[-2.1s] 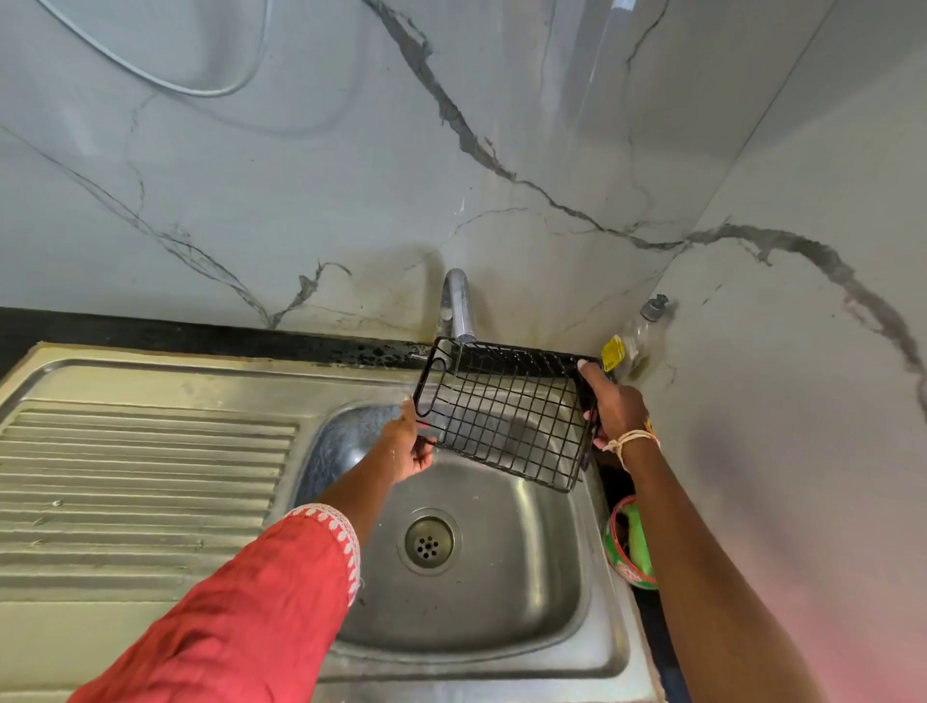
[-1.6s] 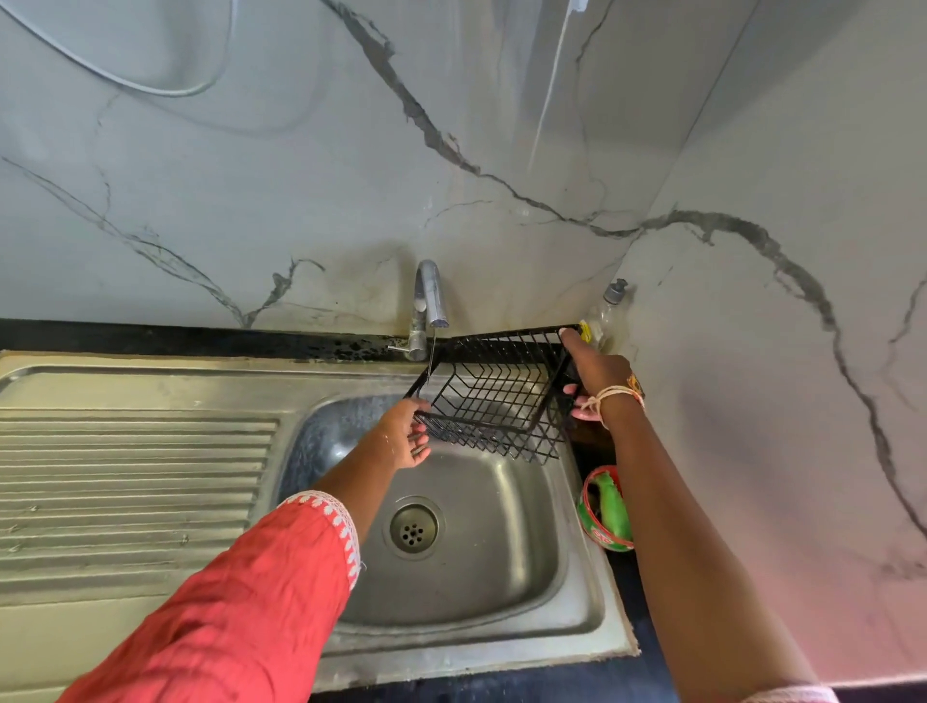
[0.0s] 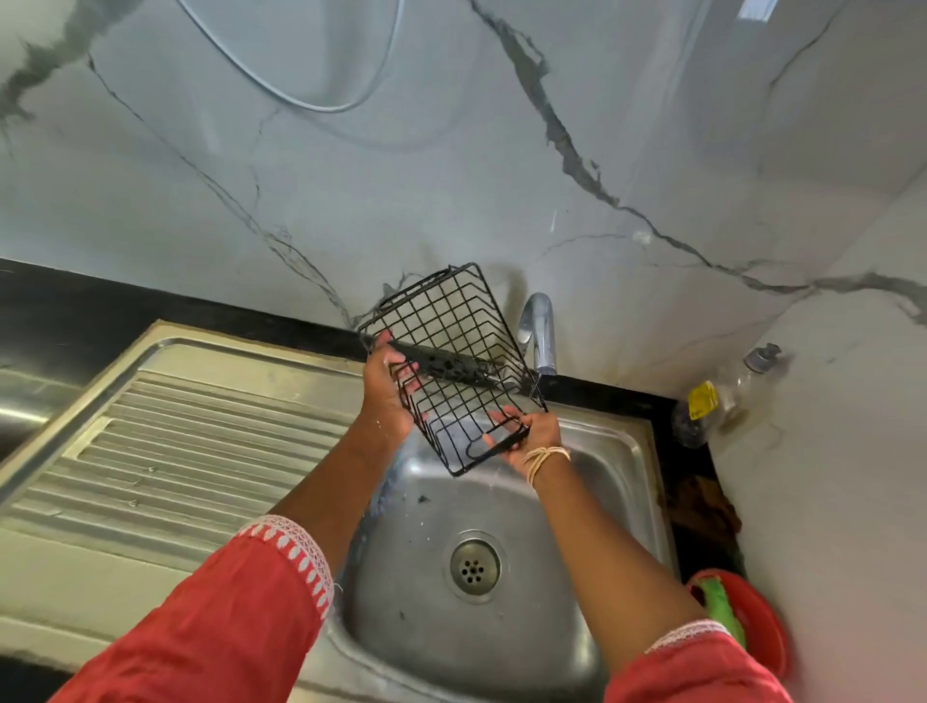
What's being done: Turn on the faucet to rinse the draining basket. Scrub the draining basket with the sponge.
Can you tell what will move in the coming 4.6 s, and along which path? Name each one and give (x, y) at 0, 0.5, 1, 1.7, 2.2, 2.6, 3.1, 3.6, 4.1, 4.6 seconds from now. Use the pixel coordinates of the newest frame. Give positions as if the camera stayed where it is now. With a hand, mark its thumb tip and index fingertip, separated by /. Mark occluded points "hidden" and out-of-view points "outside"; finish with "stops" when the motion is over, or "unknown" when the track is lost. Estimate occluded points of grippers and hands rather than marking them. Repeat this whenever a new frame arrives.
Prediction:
black wire draining basket: (452, 368) (475, 373) (466, 405) (457, 446) (468, 462) (502, 505) (567, 564) (559, 565) stops
green sponge: (720, 609) (720, 609) (720, 609) (720, 609) (720, 609) (720, 609) (705, 615) (694, 608) (707, 588) (703, 589)
left hand: (406, 354)/(401, 334) (427, 359)/(425, 339) (414, 405)/(428, 413) (412, 427)/(410, 440) (432, 446)/(429, 457) (469, 495)/(461, 507) (523, 531)/(528, 566) (518, 542)/(517, 569) (522, 542)/(527, 573) (521, 539)/(528, 569)
right hand: (519, 424)/(504, 415) (528, 417)/(527, 425) (572, 407)/(564, 394) (487, 365)/(486, 371) (545, 402)/(539, 399) (621, 479)/(612, 493) (712, 625)/(710, 603) (694, 596)/(697, 591) (716, 604)/(705, 573) (709, 594)/(710, 578)

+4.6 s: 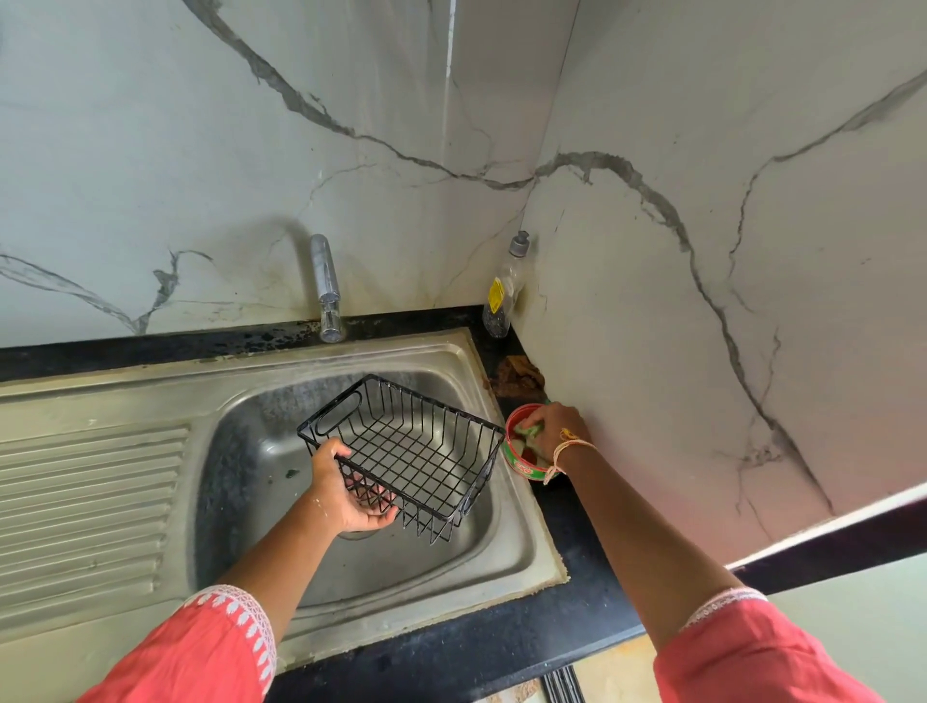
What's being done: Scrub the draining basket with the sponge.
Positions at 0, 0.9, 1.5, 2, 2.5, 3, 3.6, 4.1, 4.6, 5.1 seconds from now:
black wire draining basket: (403, 455) (326, 455) (339, 435) (336, 430) (342, 422) (353, 446) (334, 443) (334, 438) (333, 432) (339, 439)
green sponge: (526, 435) (359, 421) (281, 415) (319, 389) (272, 384) (319, 379) (301, 427) (296, 451) (316, 505) (308, 475)
left hand: (362, 452)/(379, 476) (266, 434)/(272, 451) (266, 420)/(287, 430) (276, 401)/(291, 413) (279, 402)/(294, 402) (294, 407)/(306, 408) (280, 406)/(287, 417) (276, 411)/(281, 411) (274, 408)/(282, 405) (282, 412)/(293, 410)
right hand: (525, 435)/(527, 424) (359, 415)/(354, 401) (311, 427)/(282, 416) (325, 426)/(311, 413) (296, 405)/(283, 394) (323, 410)/(309, 392) (336, 428)/(322, 418) (319, 466)/(305, 455) (325, 494)/(321, 486) (320, 474)/(307, 464)

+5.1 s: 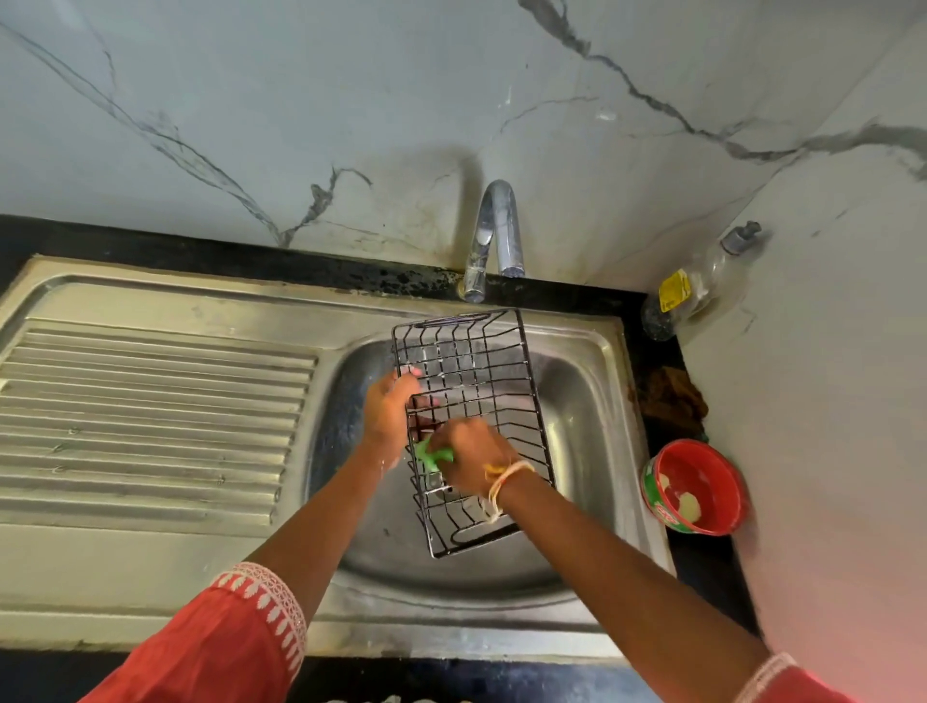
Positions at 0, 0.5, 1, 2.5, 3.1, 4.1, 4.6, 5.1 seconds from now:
black wire draining basket: (472, 428) (473, 439) (467, 453) (491, 449) (488, 445) (484, 412) (459, 404) (450, 394)
green sponge: (432, 455) (426, 468) hidden (484, 355) (422, 380) (444, 338) (452, 494) (440, 485)
left hand: (421, 383)/(428, 379) (422, 376)/(432, 390) (420, 396)/(426, 397) (441, 377)/(433, 375) (443, 377)/(428, 383) (428, 353)/(437, 353) (402, 385)/(424, 387) (407, 386)/(401, 363)
right hand: (440, 453)/(428, 438) (455, 481)/(432, 471) (483, 419)/(481, 398) (480, 372)/(485, 361) (446, 411)/(434, 397) (437, 362)/(432, 353) (458, 496)/(458, 476) (470, 477)/(459, 462)

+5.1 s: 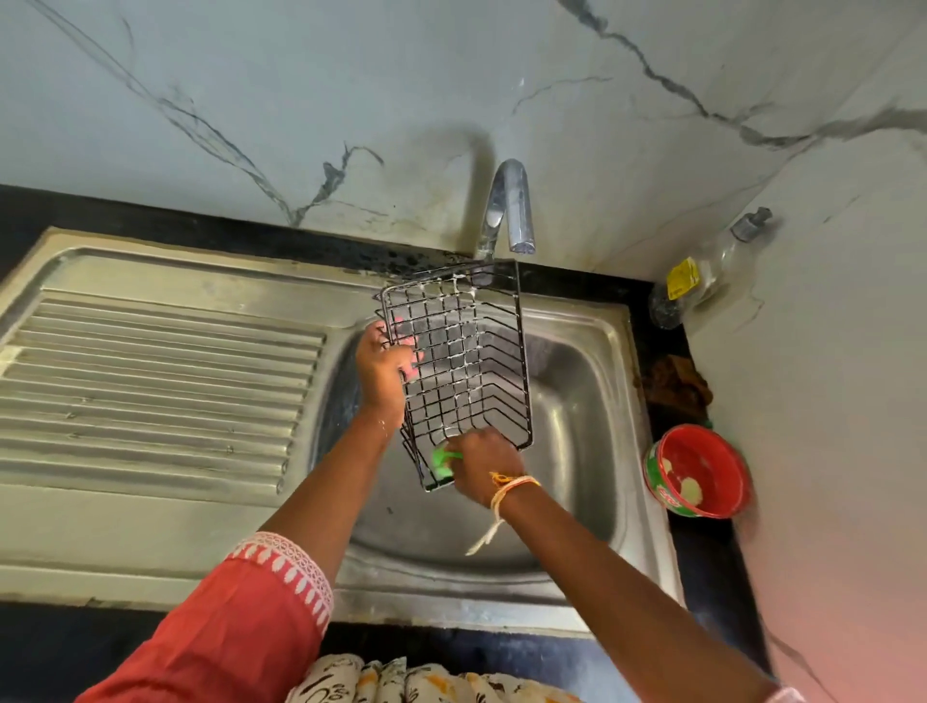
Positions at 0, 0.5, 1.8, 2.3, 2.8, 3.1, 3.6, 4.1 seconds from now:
black wire draining basket: (456, 371) (459, 365) (454, 357) (480, 372) (473, 368) (461, 369) (454, 371) (474, 405)
green sponge: (443, 462) (490, 428) (441, 465) (471, 431) (493, 416) (468, 444) (510, 431) (454, 500)
left hand: (414, 361)/(408, 340) (418, 365)/(406, 336) (412, 352)/(398, 331) (441, 359)/(434, 336) (435, 358)/(427, 335) (415, 354)/(410, 331) (413, 348)/(403, 322) (443, 350)/(425, 351)
right hand: (473, 455)/(463, 441) (499, 427)/(500, 421) (458, 448)/(462, 454) (483, 431)/(485, 423) (491, 424)/(497, 420) (476, 441)/(475, 436) (502, 442)/(512, 444) (439, 524)/(443, 474)

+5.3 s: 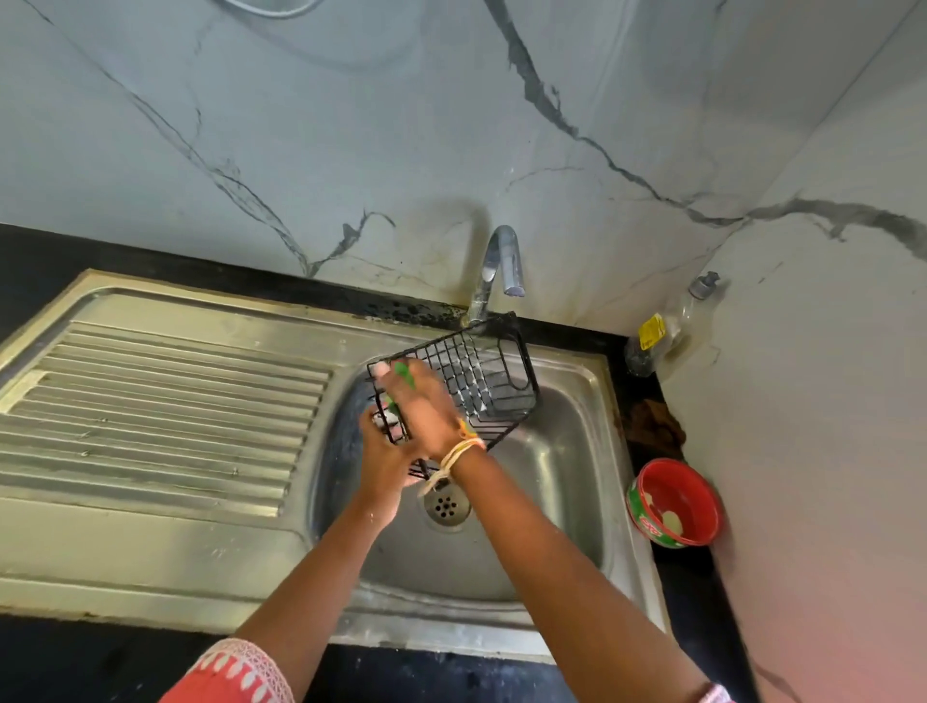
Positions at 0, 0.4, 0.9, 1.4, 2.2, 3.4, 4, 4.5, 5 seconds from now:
black wire draining basket: (458, 394) (476, 401) (492, 402) (487, 406) (495, 417) (474, 404) (512, 430) (505, 428) (497, 426)
green sponge: (403, 375) (442, 448) (455, 445) (434, 460) (480, 448) (478, 425) (582, 462) (667, 493) (673, 483)
left hand: (449, 435)/(410, 412) (405, 427)/(404, 384) (418, 435)/(421, 381) (421, 436)/(414, 383) (419, 449)/(417, 398) (399, 443)/(396, 390) (445, 463)/(443, 421) (438, 464)/(439, 426) (434, 463)/(433, 427)
right hand: (382, 365)/(392, 390) (454, 458)/(432, 437) (464, 462)/(444, 441) (447, 464)/(425, 445) (494, 445)/(493, 436) (479, 405)/(465, 419) (717, 444)/(691, 473) (655, 483)/(646, 472) (649, 496)/(643, 484)

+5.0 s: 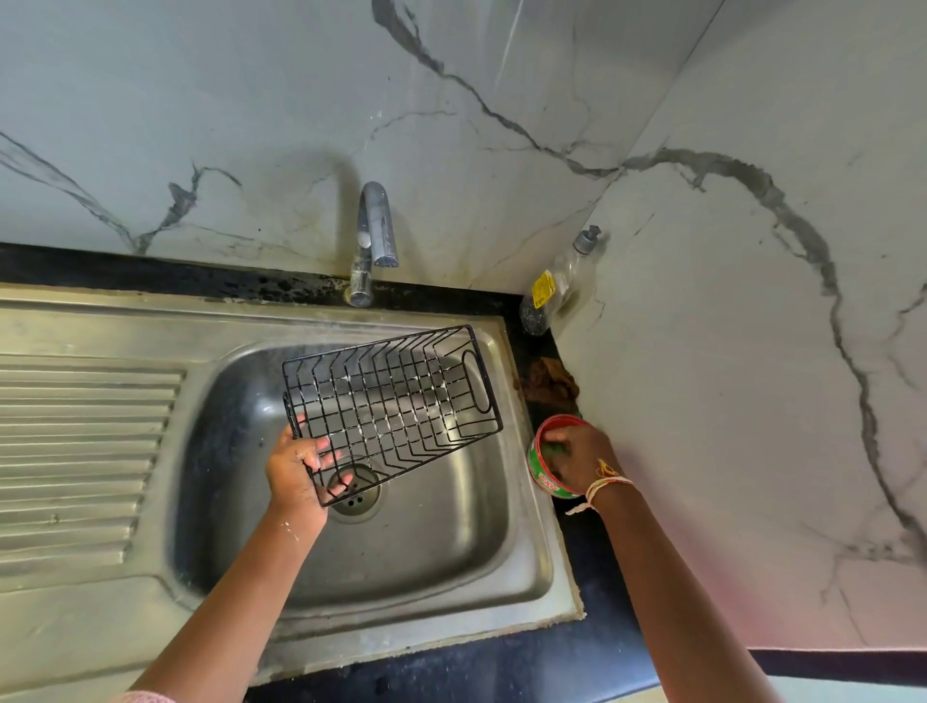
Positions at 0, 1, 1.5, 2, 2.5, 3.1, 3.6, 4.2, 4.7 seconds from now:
black wire draining basket: (391, 410) (389, 405) (389, 398) (391, 394) (385, 386) (382, 389) (384, 389) (363, 391) (366, 401)
green sponge: (569, 440) (578, 421) (497, 415) (403, 408) (430, 388) (366, 422) (353, 434) (328, 447) (308, 458)
left hand: (321, 464)/(319, 421) (318, 459)/(313, 417) (301, 452)/(288, 386) (302, 451)/(293, 377) (291, 444)/(282, 368) (299, 445)/(286, 370) (298, 440)/(295, 374) (283, 443)/(279, 387) (276, 456)/(279, 391)
right hand: (549, 455)/(543, 443) (581, 428)/(580, 403) (372, 452)/(375, 444) (358, 432)/(368, 436) (420, 405)/(422, 391) (357, 429)/(364, 422) (358, 432)/(373, 428) (289, 450)/(308, 450) (311, 450)/(333, 451)

